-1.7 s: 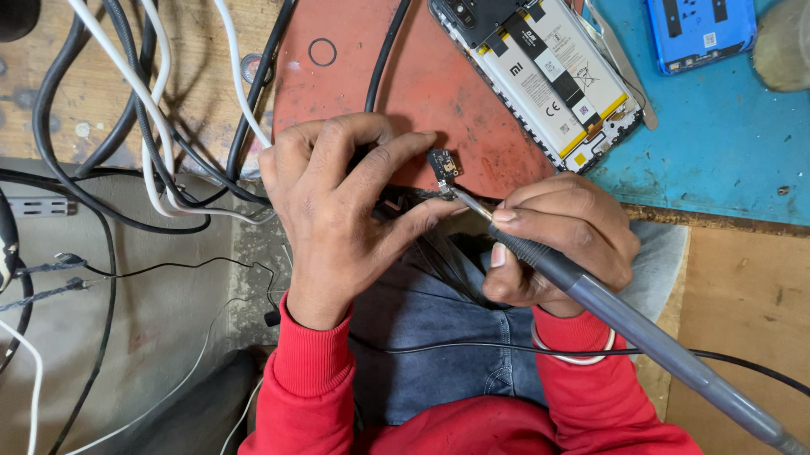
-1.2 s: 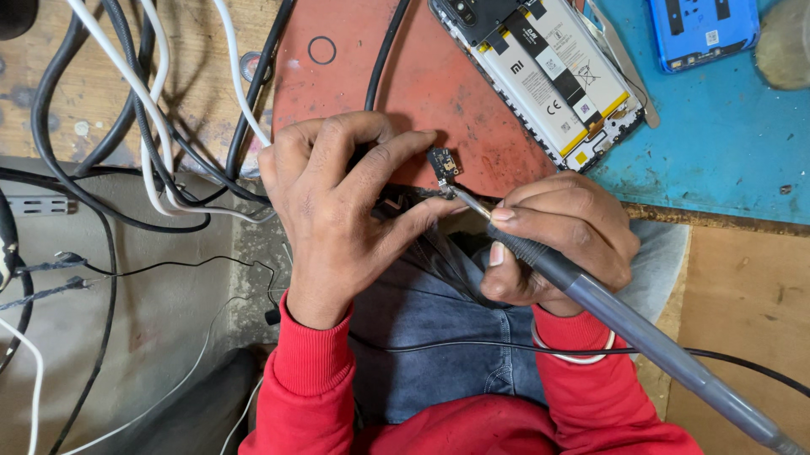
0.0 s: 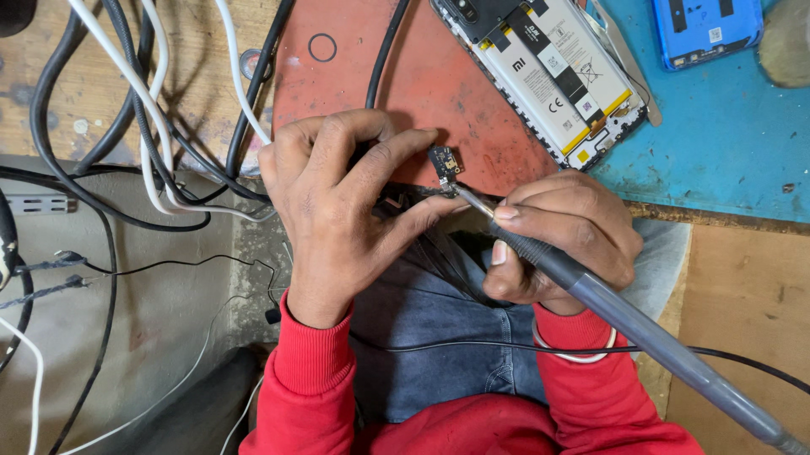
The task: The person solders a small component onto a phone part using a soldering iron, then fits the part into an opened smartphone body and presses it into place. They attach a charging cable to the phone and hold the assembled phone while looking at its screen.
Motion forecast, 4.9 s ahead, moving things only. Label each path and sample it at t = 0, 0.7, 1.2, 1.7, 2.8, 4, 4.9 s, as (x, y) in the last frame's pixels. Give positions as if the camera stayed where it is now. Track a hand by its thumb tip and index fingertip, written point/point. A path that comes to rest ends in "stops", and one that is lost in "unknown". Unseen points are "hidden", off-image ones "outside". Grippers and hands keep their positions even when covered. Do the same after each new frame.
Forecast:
grey soldering iron: (607, 303) (607, 304) (607, 303) (608, 303) (614, 291) (809, 175) hidden
small black circuit board: (445, 168) (445, 168) (444, 167) (446, 167) (444, 179) (438, 171) (371, 187)
left hand: (456, 204)/(426, 136) (456, 204)/(425, 135) (456, 202)/(424, 137) (454, 205)/(424, 137) (456, 217)/(423, 142) (453, 208)/(419, 134) (410, 235)/(350, 134)
right hand: (494, 238)/(512, 209) (493, 233)/(511, 208) (492, 232)/(509, 207) (496, 230)/(511, 206) (531, 217)/(559, 193) (705, 7)/outside unknown

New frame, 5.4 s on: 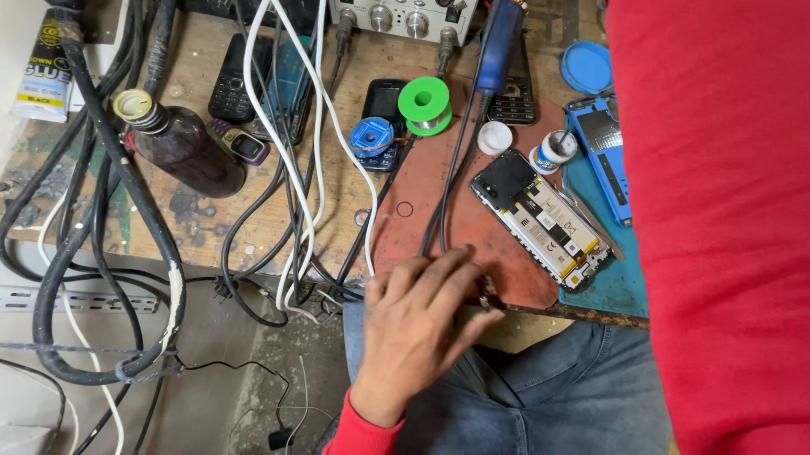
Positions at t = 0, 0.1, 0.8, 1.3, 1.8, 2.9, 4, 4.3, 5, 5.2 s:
small black circuit board: (485, 292) (461, 279) (467, 270) (465, 272) (474, 274) (623, 276) (518, 294) (519, 288) stops
opened smartphone with white battery: (540, 220) (540, 220) (540, 220) (540, 220) (540, 220) (538, 215) (505, 223) stops
left hand: (495, 313)/(474, 259) (475, 299)/(448, 249) (483, 286)/(471, 240) (459, 303)/(447, 278) (460, 299)/(457, 283) (583, 289)/(563, 230) (501, 307)/(500, 284) stops

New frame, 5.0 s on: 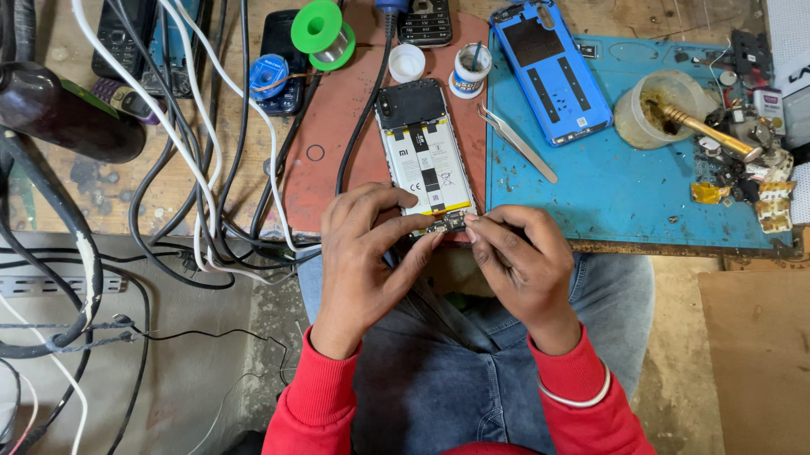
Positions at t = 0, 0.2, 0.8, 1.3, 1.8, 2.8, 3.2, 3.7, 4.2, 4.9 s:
left hand: (435, 238)/(428, 221) (437, 241)/(428, 222) (435, 241)/(428, 223) (431, 251)/(423, 223) (436, 253)/(433, 225) (437, 250)/(440, 228) (441, 249)/(440, 228) (441, 253)/(438, 226) (442, 253)/(439, 230) (439, 251)/(445, 229)
right hand: (475, 232)/(474, 215) (474, 234)/(475, 217) (470, 234)/(472, 220) (464, 237)/(463, 222) (460, 237)/(468, 221) (482, 241)/(482, 207) (493, 241)/(468, 212) (488, 250)/(467, 212) (479, 259)/(465, 219) (535, 183)/(549, 165)

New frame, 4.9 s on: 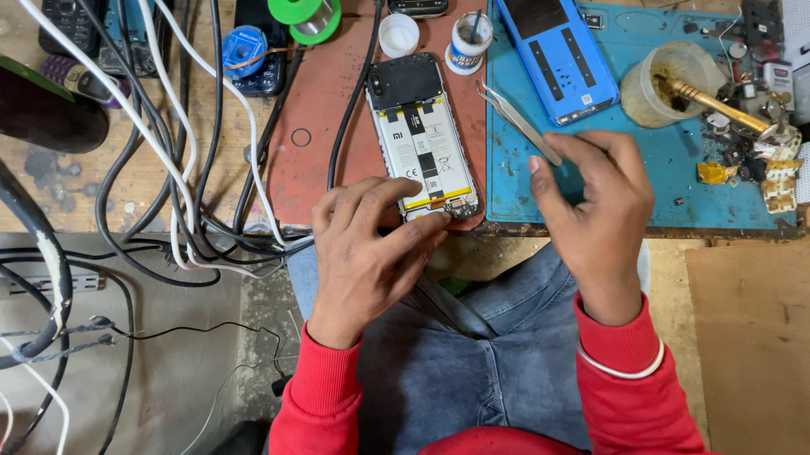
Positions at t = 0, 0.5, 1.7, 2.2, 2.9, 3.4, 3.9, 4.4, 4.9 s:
curved metal tweezers: (523, 125) (522, 137) (469, 274) (580, 200) (550, 195) (552, 195) (544, 179) stops
left hand: (438, 240)/(443, 217) (439, 241)/(446, 217) (415, 279)/(390, 265) (440, 246)/(409, 180) (420, 233)/(400, 168) (422, 233)/(400, 169) (426, 233)/(427, 193) (426, 233)/(427, 197) (425, 234)/(432, 203)
right hand: (536, 165)/(551, 146) (538, 159)/(551, 150) (444, 289)/(448, 264) (544, 214)/(548, 196) (524, 215)/(524, 192) (524, 211)/(523, 190) (514, 196)/(516, 180) stops

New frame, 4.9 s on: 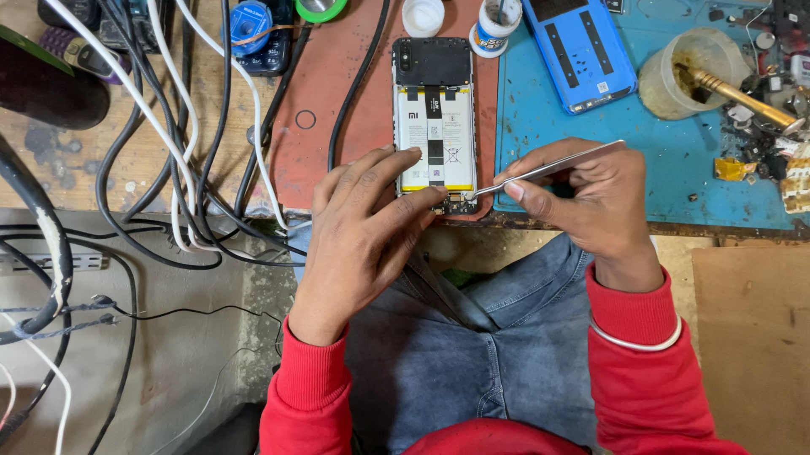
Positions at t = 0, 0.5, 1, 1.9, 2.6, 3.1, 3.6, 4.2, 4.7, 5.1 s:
curved metal tweezers: (548, 168) (546, 171) (546, 172) (544, 179) (542, 181) (547, 177) (534, 169) (524, 159) (520, 151) (513, 149)
left hand: (429, 223)/(437, 191) (437, 231)/(456, 202) (444, 234)/(458, 201) (463, 236)/(450, 197) (462, 237)/(456, 203) (469, 240)/(458, 203) (467, 236)/(457, 202) (452, 224)/(428, 167) (448, 221)/(431, 169) (446, 223)/(431, 174)
right hand: (516, 189)/(519, 172) (515, 192)/(516, 173) (514, 192)/(516, 171) (511, 196)/(512, 181) (510, 197)/(509, 181) (513, 194)/(519, 174) (500, 187)/(513, 168) (473, 198)/(499, 160) (471, 198)/(493, 151) (469, 200)/(488, 148)

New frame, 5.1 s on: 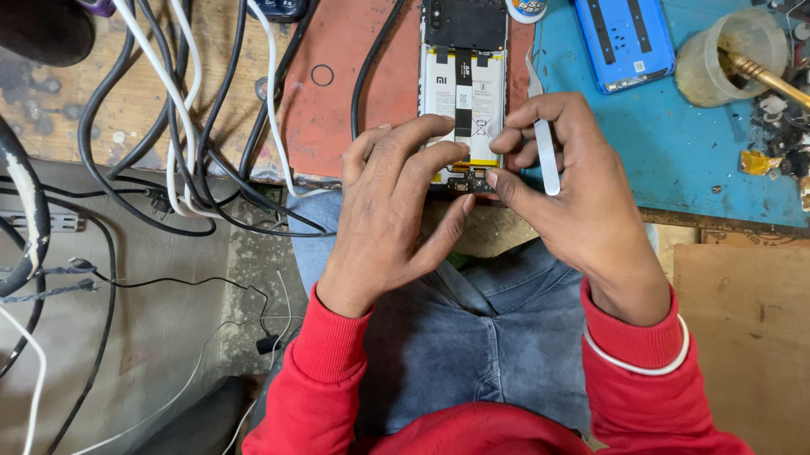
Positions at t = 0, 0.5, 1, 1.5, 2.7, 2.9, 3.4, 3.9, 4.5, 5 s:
small black circuit board: (471, 179) (474, 179) (473, 179) (476, 178) (479, 180) (480, 180) (479, 180) (480, 179) (488, 182) (481, 179)
curved metal tweezers: (542, 126) (548, 128) (548, 126) (555, 130) (563, 131) (564, 131) (567, 134) (564, 134) (563, 128) (562, 127)
left hand: (465, 201)/(457, 146) (467, 201)/(461, 148) (467, 203)/(465, 154) (468, 204)/(467, 162) (468, 204)/(468, 169) (469, 203)/(467, 170) (468, 203)/(467, 166) (471, 207)/(475, 168) (472, 210)/(486, 177) (473, 206)/(476, 159)
right hand: (487, 179)/(515, 124) (497, 177)/(518, 124) (494, 177)/(521, 124) (504, 172)/(531, 127) (507, 175)/(539, 125) (506, 175)/(539, 128) (517, 177)/(543, 132) (515, 175)/(544, 133) (510, 175)/(537, 127) (509, 169)/(533, 122)

